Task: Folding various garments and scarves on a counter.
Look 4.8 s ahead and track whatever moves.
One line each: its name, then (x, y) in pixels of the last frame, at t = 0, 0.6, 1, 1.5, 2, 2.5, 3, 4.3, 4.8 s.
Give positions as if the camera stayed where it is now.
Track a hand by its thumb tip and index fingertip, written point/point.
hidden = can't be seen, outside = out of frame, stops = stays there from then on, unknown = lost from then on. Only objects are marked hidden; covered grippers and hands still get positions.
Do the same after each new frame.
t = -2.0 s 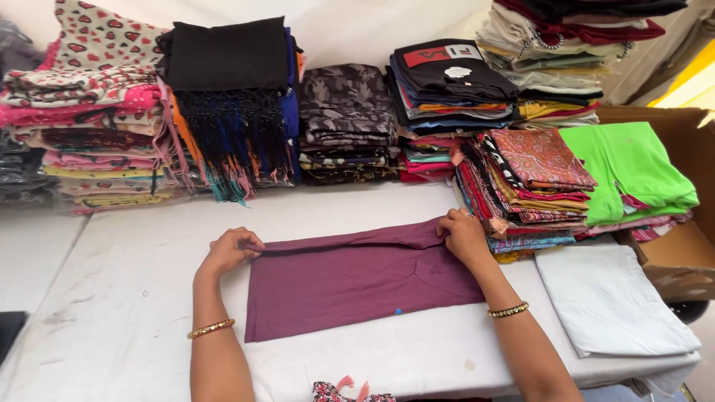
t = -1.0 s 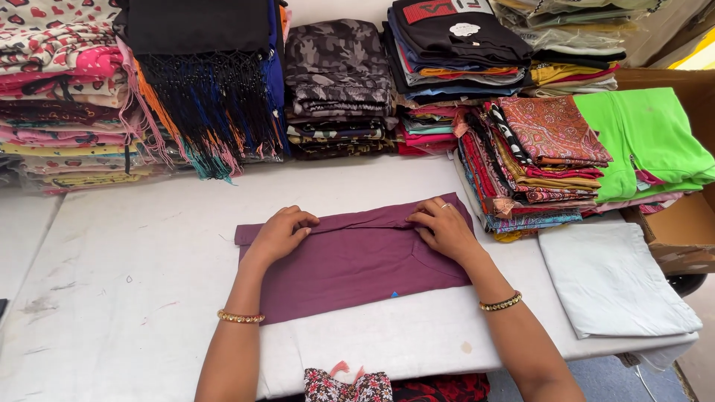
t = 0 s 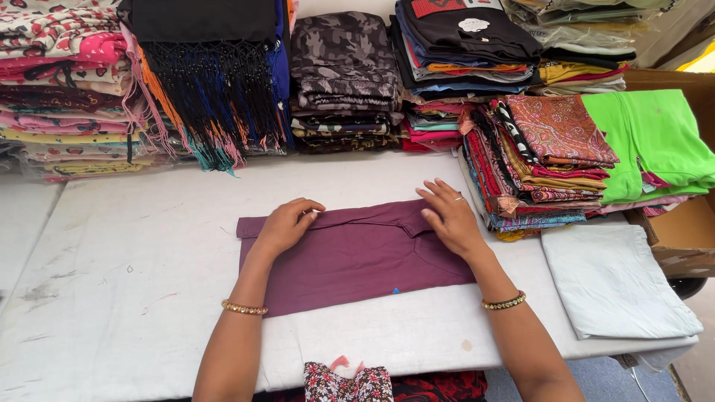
maroon printed T-shirt: (357, 255) (358, 248) (359, 244) (365, 244) (363, 248) (371, 246) (387, 244) (430, 246) (431, 249)
left hand: (315, 216)/(321, 213) (241, 237)/(250, 217) (246, 229)/(246, 225) (294, 234)/(292, 205) (235, 222)/(230, 207) (263, 292)/(235, 295) (309, 271)/(291, 247) (457, 202)/(454, 198) (462, 203)/(456, 194)
right hand: (425, 211)/(419, 192) (410, 220)/(409, 189) (410, 221)/(408, 192) (407, 226)/(407, 192) (420, 212)/(422, 183) (254, 234)/(238, 218) (312, 202)/(299, 205) (497, 283)/(489, 263) (498, 278)/(498, 266)

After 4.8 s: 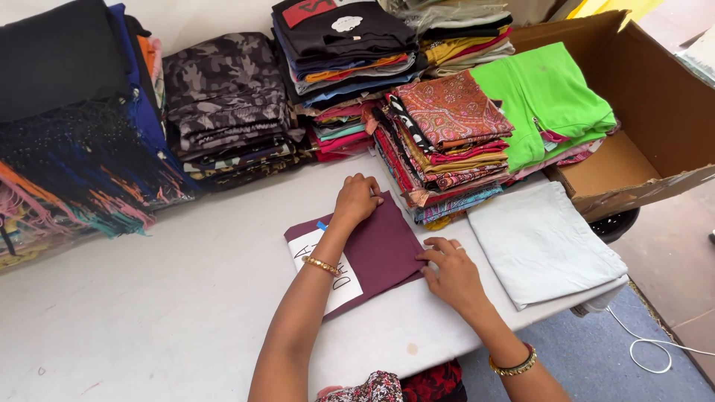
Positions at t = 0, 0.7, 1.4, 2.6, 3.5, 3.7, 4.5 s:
maroon printed T-shirt: (360, 252) (328, 213) (310, 253) (315, 251) (313, 240) (308, 240) (308, 246)
left hand: (382, 197)/(375, 190) (298, 171)/(291, 160) (259, 282)/(264, 274) (256, 212)/(245, 194) (263, 222)/(243, 198) (271, 256)/(249, 222) (299, 224)/(292, 200)
right hand: (422, 267)/(420, 255) (379, 207)/(387, 170) (375, 242)/(368, 238) (341, 188)/(343, 170) (336, 216)/(339, 182) (347, 245)/(347, 206) (304, 230)/(301, 201)

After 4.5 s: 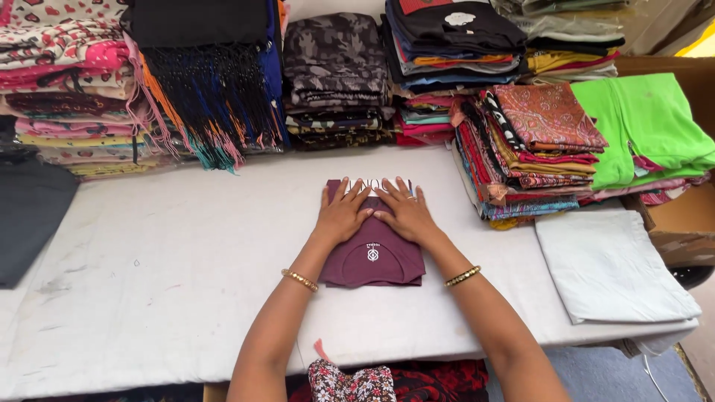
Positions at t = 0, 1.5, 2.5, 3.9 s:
maroon printed T-shirt: (373, 232) (369, 229) (371, 229) outside
left hand: (371, 209)/(368, 186) (350, 304)/(349, 262) (343, 287)/(346, 263) outside
right hand: (375, 216)/(377, 188) (405, 293)/(401, 255) (418, 274)/(406, 257) outside

